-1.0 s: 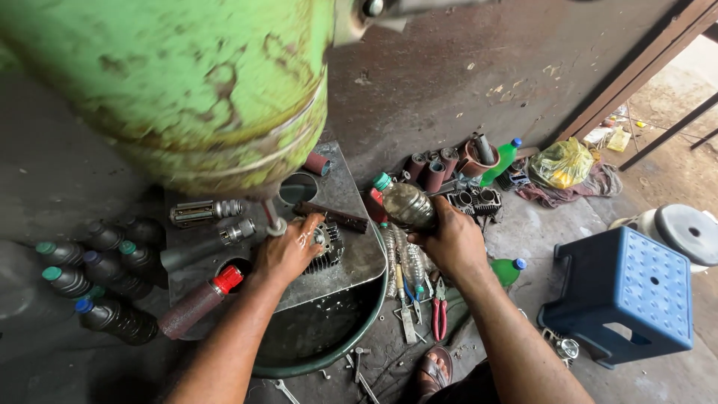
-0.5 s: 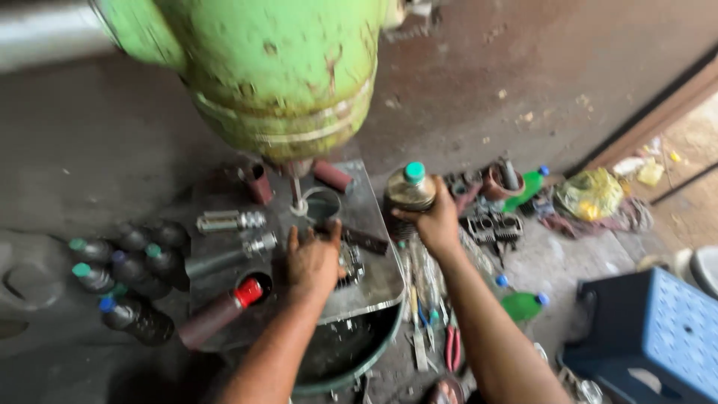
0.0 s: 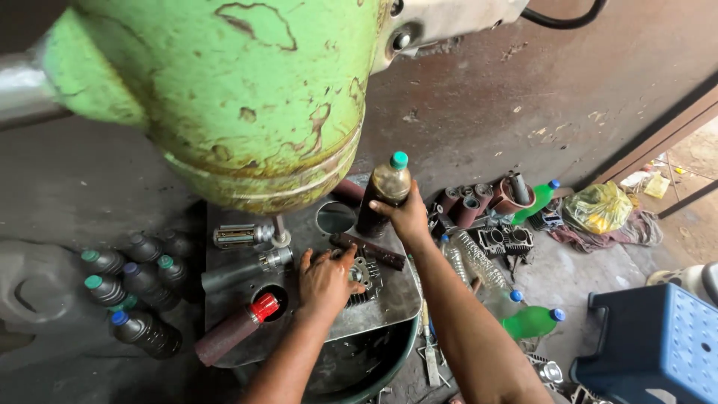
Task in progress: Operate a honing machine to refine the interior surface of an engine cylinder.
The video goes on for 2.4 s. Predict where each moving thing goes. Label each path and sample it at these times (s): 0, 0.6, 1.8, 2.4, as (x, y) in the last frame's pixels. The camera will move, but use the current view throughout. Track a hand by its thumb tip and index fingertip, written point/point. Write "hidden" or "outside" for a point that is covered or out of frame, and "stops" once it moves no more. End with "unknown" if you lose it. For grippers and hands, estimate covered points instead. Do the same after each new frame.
long dark brown abrasive roll: (369, 250) hidden (367, 253) (380, 289)
left hand: (360, 287)/(352, 243) (356, 249)/(355, 222) (339, 272)/(329, 237) (325, 240)/(308, 257)
right hand: (372, 205)/(399, 178) (355, 250)/(368, 239) (388, 265)/(408, 245) (402, 298)/(409, 268)

